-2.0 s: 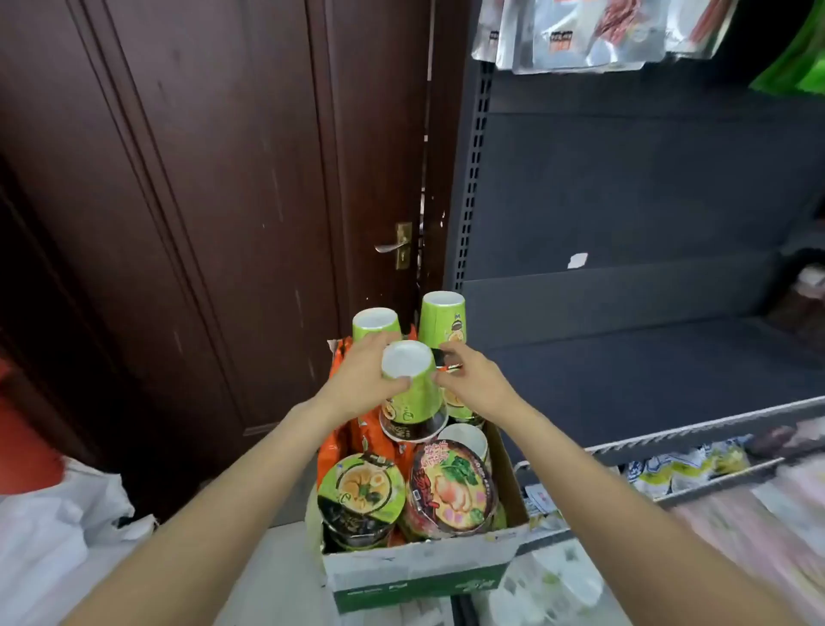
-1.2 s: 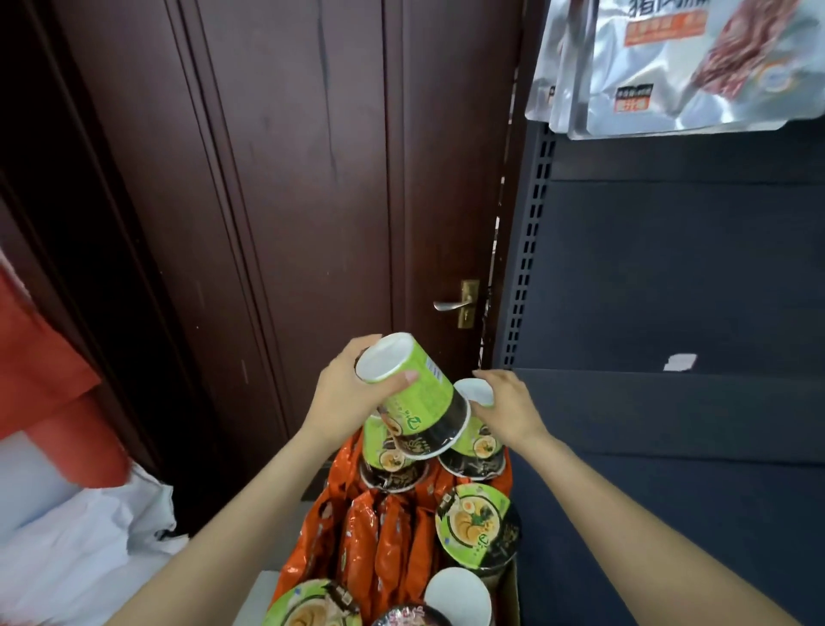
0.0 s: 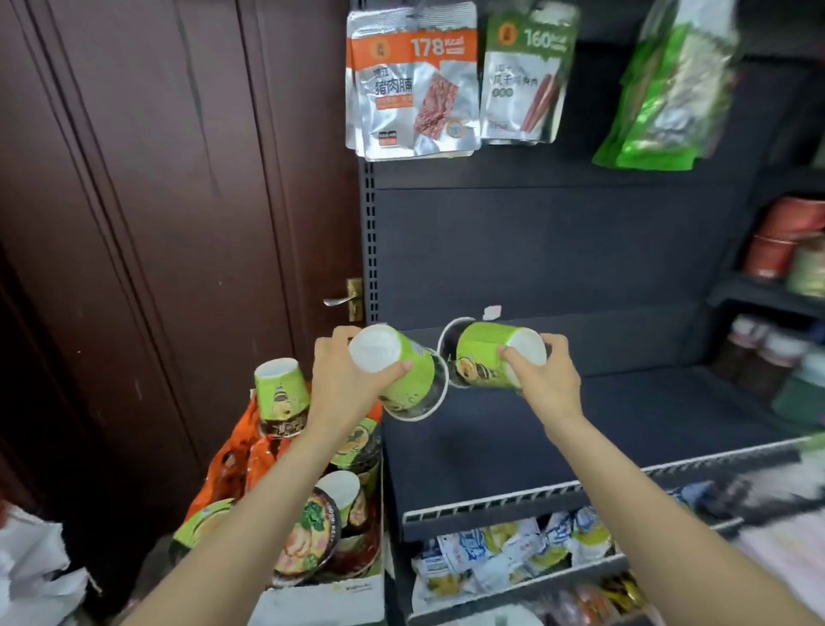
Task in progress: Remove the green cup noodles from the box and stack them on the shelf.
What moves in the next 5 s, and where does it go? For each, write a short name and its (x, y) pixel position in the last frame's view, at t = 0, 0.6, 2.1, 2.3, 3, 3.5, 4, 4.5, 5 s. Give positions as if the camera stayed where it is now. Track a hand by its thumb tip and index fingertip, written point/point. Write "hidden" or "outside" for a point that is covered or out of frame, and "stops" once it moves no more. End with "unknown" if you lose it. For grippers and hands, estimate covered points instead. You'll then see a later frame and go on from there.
green cup noodles: (401, 372) (722, 380) (739, 310) (741, 314) (745, 318) (733, 320) (764, 352) (772, 366) (780, 361)
green cup noodles: (492, 355) (694, 366) (696, 351) (693, 360) (688, 360) (690, 350) stops
left hand: (410, 362)/(368, 330) (676, 375)/(629, 333) (709, 323)/(676, 304) (709, 327)/(674, 308) (709, 331)/(673, 313) (699, 324)/(669, 311) (719, 354)/(704, 351) (739, 373)/(717, 370) (726, 360)/(718, 358)
right hand: (500, 346)/(529, 337) (710, 400)/(707, 368) (699, 358)/(712, 335) (701, 366)/(708, 342) (720, 382)/(707, 358) (711, 334)/(704, 330) (740, 352)/(733, 344) (756, 385)/(743, 371) (751, 372)/(738, 361)

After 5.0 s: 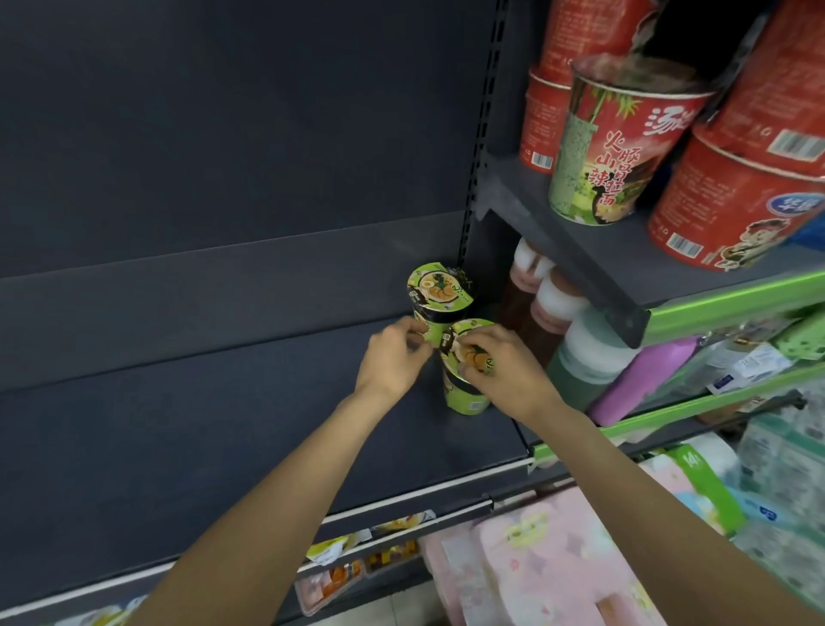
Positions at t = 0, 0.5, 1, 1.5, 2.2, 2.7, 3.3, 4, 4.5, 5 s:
green cup noodles: hidden outside outside outside outside outside outside outside (251, 352) (400, 260)
green cup noodles: hidden outside outside outside outside outside outside outside (128, 332) (299, 251)
left hand: (428, 341)/(426, 332) (90, 383)/(97, 371) outside outside outside outside outside outside (129, 331)/(104, 258) (315, 240)/(290, 186)
right hand: (460, 364)/(458, 338) (171, 377)/(157, 366) outside outside outside outside outside outside (211, 357)/(271, 296) (374, 256)/(423, 218)

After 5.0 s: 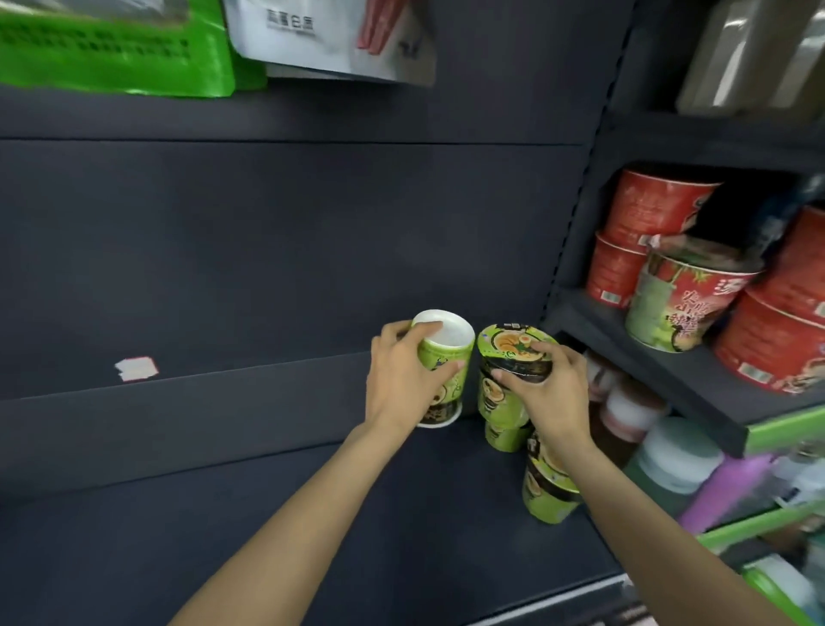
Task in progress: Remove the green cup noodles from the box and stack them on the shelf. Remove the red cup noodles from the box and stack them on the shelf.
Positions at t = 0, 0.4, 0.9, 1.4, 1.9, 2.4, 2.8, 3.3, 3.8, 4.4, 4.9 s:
green cup noodles: (512, 374) (520, 368) (518, 364) (520, 355) stops
green cup noodles: (440, 367) (458, 368) (469, 373) (487, 396) (531, 413) (563, 431) (575, 434) (570, 432) (578, 431) stops
left hand: (459, 359)/(437, 317) (482, 359)/(458, 323) (491, 364)/(468, 328) (490, 368)/(467, 356) (513, 395)/(510, 416) (572, 421)/(577, 390) (581, 422)/(578, 393) (573, 409)/(572, 392) (492, 401)/(481, 381) outside outside
right hand: (494, 371)/(529, 341) (505, 365)/(534, 340) (514, 373)/(524, 335) (514, 454)/(517, 386) (563, 428)/(586, 376) (563, 450)/(578, 382) (574, 439)/(581, 388) (576, 429)/(580, 389) (524, 420)/(515, 405) outside outside

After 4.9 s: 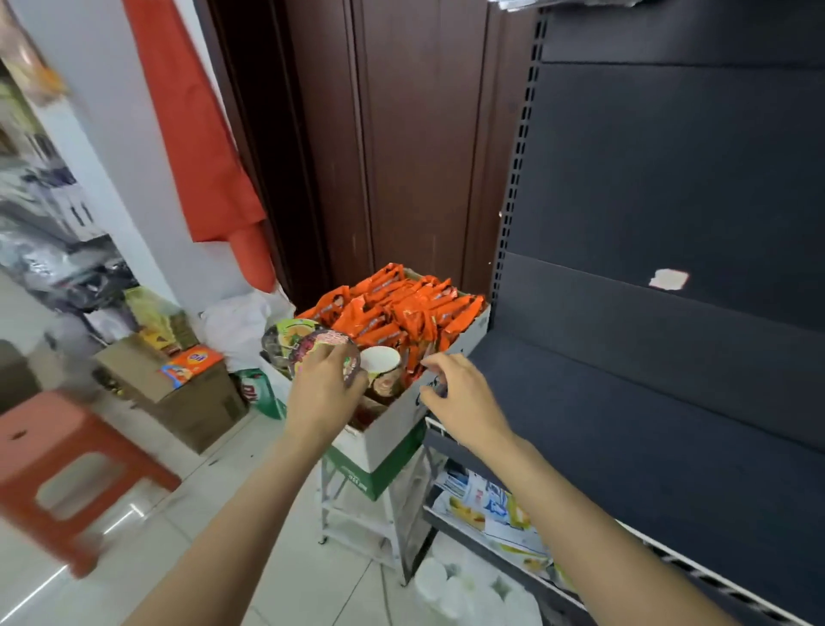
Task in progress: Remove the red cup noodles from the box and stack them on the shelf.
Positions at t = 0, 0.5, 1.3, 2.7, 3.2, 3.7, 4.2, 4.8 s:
red cup noodles: (320, 351) (335, 364) (317, 324) outside outside outside outside outside
red cup noodles: (380, 372) (376, 375) (385, 356) outside outside outside outside outside
left hand: (361, 367)/(353, 348) (339, 392)/(325, 327) (325, 331)/(313, 290) outside outside outside outside outside
right hand: (422, 380)/(419, 357) (366, 374)/(375, 343) (366, 352)/(404, 311) outside outside outside outside outside

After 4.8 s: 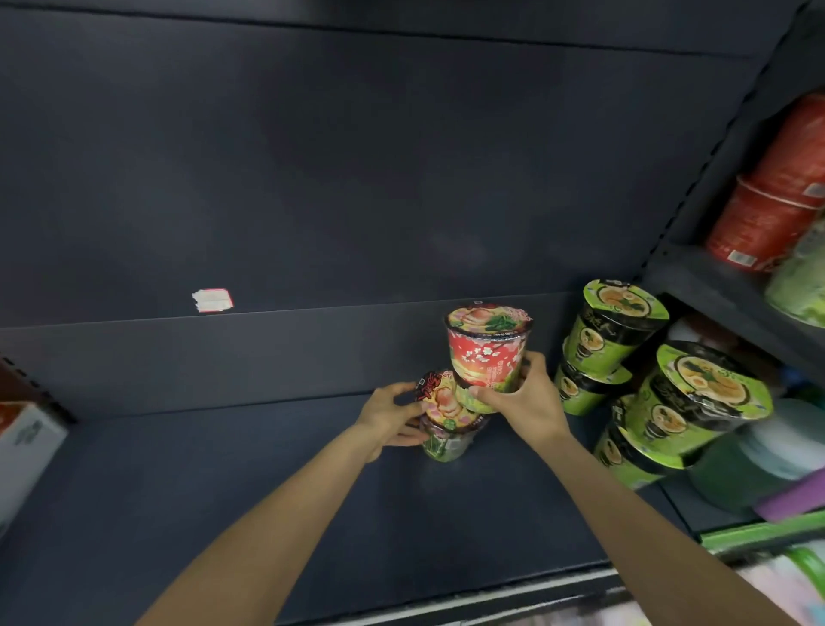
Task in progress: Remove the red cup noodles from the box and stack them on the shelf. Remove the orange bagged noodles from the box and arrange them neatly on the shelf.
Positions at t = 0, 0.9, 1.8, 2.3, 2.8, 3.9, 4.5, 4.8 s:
red cup noodles: (447, 418) (510, 401) (512, 390) stops
red cup noodles: (487, 355) (546, 345) stops
left hand: (432, 404)/(420, 385) (493, 383)/(487, 371) (435, 450)/(428, 433) outside outside outside outside outside
right hand: (469, 390)/(511, 353) (517, 379)/(566, 348) (503, 464)/(490, 453) outside outside outside outside (55, 619)/(41, 625)

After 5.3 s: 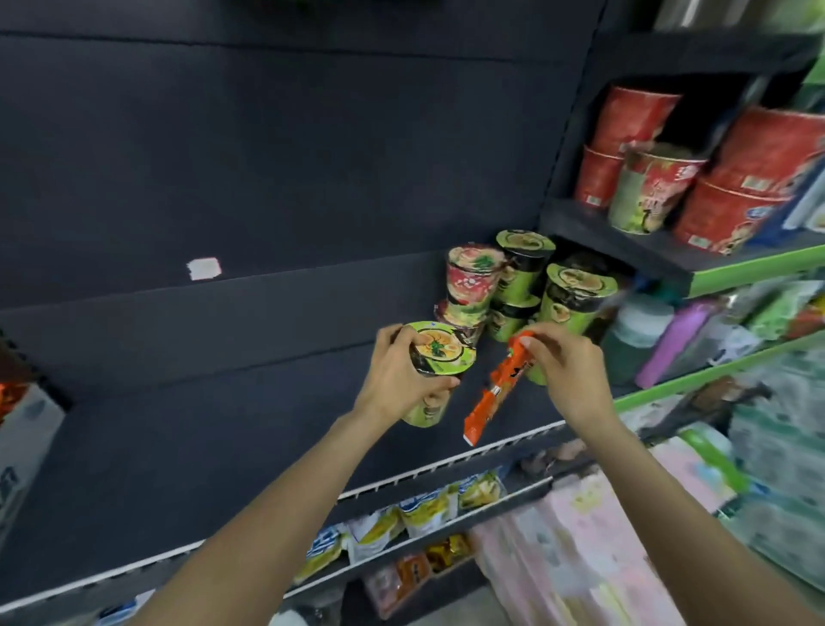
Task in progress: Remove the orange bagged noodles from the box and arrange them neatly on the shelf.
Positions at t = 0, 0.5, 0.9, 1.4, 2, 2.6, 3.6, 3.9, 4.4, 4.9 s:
green cup noodles: (434, 370) (486, 356) (488, 360) (491, 354) (491, 354) (491, 354) (491, 354) (491, 354) hidden hidden
orange noodle bag: (498, 388) (538, 354) (551, 355) (587, 366) (521, 382) (359, 318) (388, 296) (379, 302) hidden hidden
left hand: (457, 382)/(427, 341) (501, 374)/(482, 335) (494, 377)/(475, 340) (540, 328)/(536, 325) (470, 335)/(478, 333) (332, 308)/(329, 304) (323, 296)/(323, 292) (230, 317)/(224, 316) outside outside
right hand: (524, 338)/(515, 337) (555, 319)/(552, 321) (564, 318)/(561, 320) (585, 326)/(581, 328) (492, 351)/(486, 330) (373, 311)/(364, 298) (353, 298)/(349, 289) (260, 318)/(253, 318) outside outside

